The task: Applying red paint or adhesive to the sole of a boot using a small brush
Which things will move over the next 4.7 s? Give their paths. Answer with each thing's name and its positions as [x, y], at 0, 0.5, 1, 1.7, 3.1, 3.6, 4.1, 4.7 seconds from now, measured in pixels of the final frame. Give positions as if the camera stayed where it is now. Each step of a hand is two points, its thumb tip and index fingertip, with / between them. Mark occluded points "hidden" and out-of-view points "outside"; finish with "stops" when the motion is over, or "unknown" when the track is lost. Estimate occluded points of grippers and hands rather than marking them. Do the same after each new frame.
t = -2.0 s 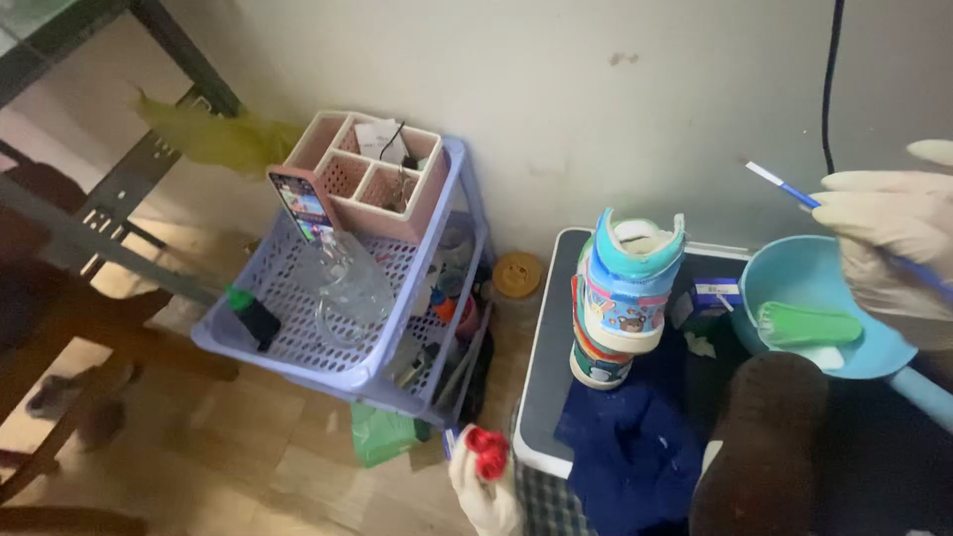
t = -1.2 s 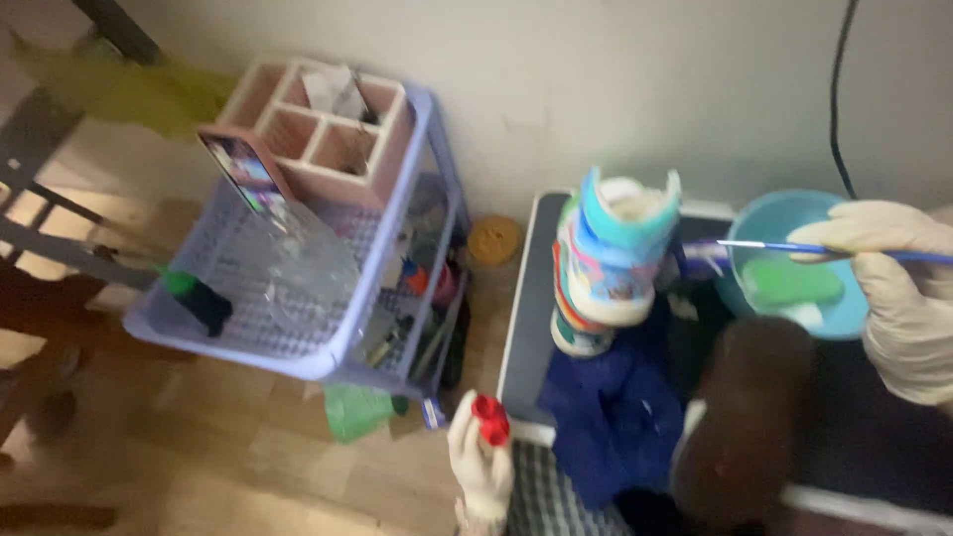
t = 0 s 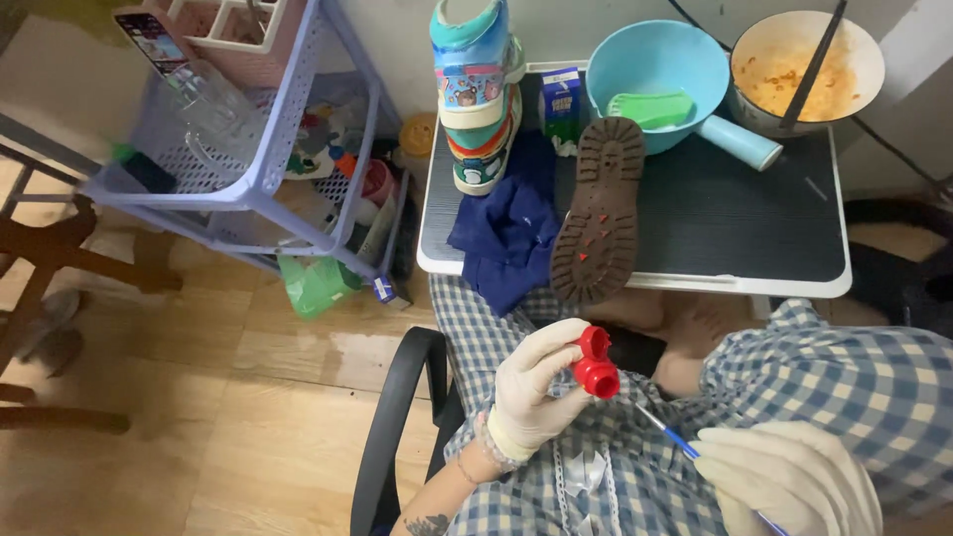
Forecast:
small blue-handled paintbrush: [700, 459] [780, 425] [728, 438] [685, 438] [637, 220] [640, 218] [652, 217] [652, 228]
small red paint bottle with cap: [597, 368] [599, 395] [600, 399] [600, 397] [559, 319] stops
left hand: [601, 375]/[581, 348] [615, 408]/[600, 369] [618, 426]/[607, 380] [618, 429]/[605, 377] [574, 340]/[557, 312] stops
right hand: [724, 476]/[700, 458] [852, 375]/[900, 403] [689, 437]/[656, 395] [682, 435]/[660, 418] [617, 223]/[614, 223] [620, 225]/[617, 224] [627, 225]/[623, 223] [626, 232]/[623, 231]

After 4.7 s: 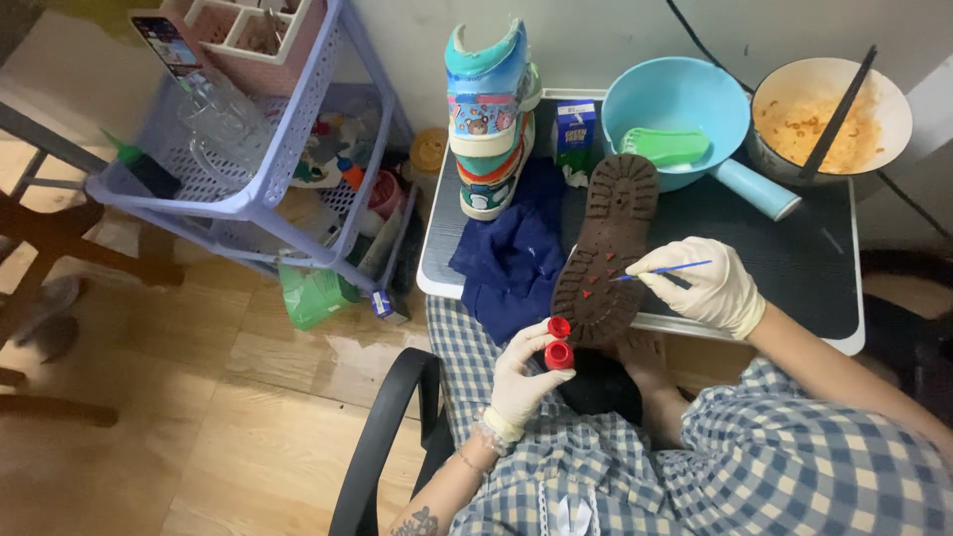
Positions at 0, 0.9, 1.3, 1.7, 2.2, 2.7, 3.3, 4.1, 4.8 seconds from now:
small blue-handled paintbrush: [663, 271] [662, 271] [659, 274] [659, 273] [658, 274] [680, 258] [665, 279] [651, 304] [642, 317]
right hand: [635, 272]/[632, 271] [639, 275]/[633, 274] [637, 275]/[634, 274] [634, 275]/[631, 274] [633, 273]/[629, 272] [655, 260]/[645, 260] [635, 292]/[626, 288] [623, 316]/[618, 319] [610, 320]/[607, 315]

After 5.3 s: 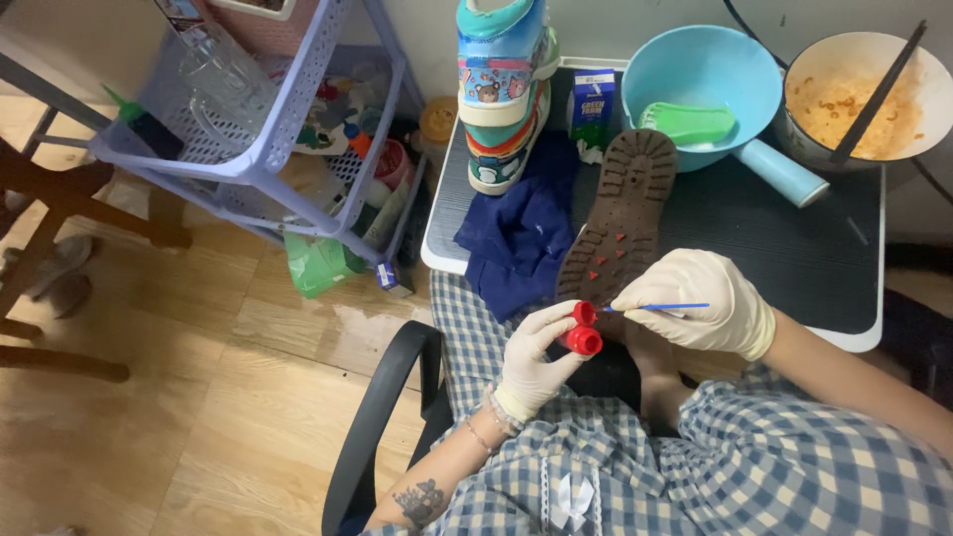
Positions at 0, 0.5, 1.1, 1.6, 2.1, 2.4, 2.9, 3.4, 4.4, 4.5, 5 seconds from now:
small blue-handled paintbrush: [649, 308] [649, 304] [679, 254] [681, 258] [678, 262] stops
right hand: [617, 309]/[614, 305] [618, 307]/[616, 304] [649, 260]/[642, 257] [660, 255]/[653, 258] [657, 260]/[651, 260] [658, 261]/[652, 260] [656, 260]/[651, 259] stops

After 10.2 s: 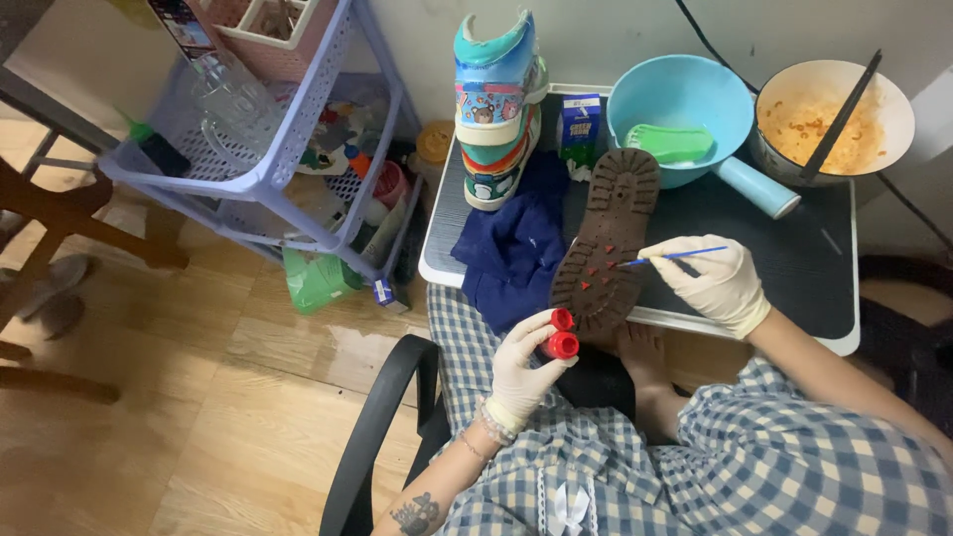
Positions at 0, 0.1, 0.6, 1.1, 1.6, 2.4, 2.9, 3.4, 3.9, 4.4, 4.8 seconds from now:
small blue-handled paintbrush: [669, 258] [669, 261] [668, 263] [687, 251] [732, 241] [600, 309] [605, 304] [594, 312] [601, 310] [622, 349] [657, 391]
small red paint bottle with cap: [560, 339] [559, 339] [560, 338] [563, 338] [527, 329] [626, 379] [630, 384] [629, 390] [631, 395] [629, 410] [652, 361]
left hand: [579, 352]/[561, 330] [579, 352]/[561, 329] [580, 352]/[562, 329] [582, 353]/[563, 331] [544, 340]/[524, 319] [629, 379]/[614, 351] [626, 377]/[626, 353] [626, 384]/[616, 367] [628, 386]/[628, 365] [631, 401]/[621, 367] [631, 407]/[641, 365]
right hand: [647, 257]/[641, 257] [644, 260]/[637, 258] [643, 260]/[633, 258] [658, 249]/[650, 244] [713, 230]/[693, 238] [590, 359]/[556, 311] [596, 340]/[572, 310] [576, 348]/[549, 315] [589, 339]/[558, 308] [613, 389]/[576, 357] [622, 410]/[586, 392]

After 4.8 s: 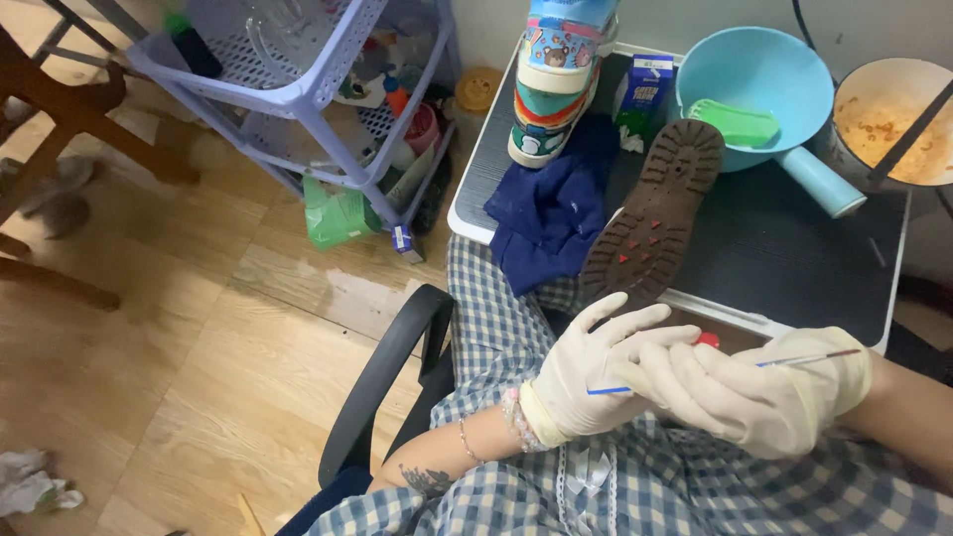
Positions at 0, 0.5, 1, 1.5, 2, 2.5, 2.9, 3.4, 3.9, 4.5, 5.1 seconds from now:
small blue-handled paintbrush: [722, 371] [695, 323] [712, 313] [703, 314] [687, 332] [637, 356] [637, 380] [654, 365] [674, 356] [677, 369] [730, 386]
small red paint bottle with cap: [704, 342] [681, 391] [685, 386] [687, 391] [686, 404] hidden hidden hidden [680, 407] [674, 389] [668, 371]
left hand: [672, 385]/[693, 345] [688, 398]/[674, 364] [701, 419]/[686, 347] [699, 416]/[685, 357] [691, 403]/[689, 366] [703, 408]/[700, 355] [691, 399]/[690, 360] [679, 397]/[682, 371] [685, 404]/[689, 373] [669, 405]/[672, 374] [671, 388]/[674, 351]
right hand: [680, 385]/[641, 362] [659, 370]/[621, 336] [681, 359]/[650, 317] [671, 360]/[639, 326] [660, 381]/[629, 342] [472, 406]/[469, 392] [466, 411]/[463, 397] [524, 413]/[521, 397] [647, 385]/[650, 378] [656, 406]/[645, 387] [729, 355]/[682, 315]

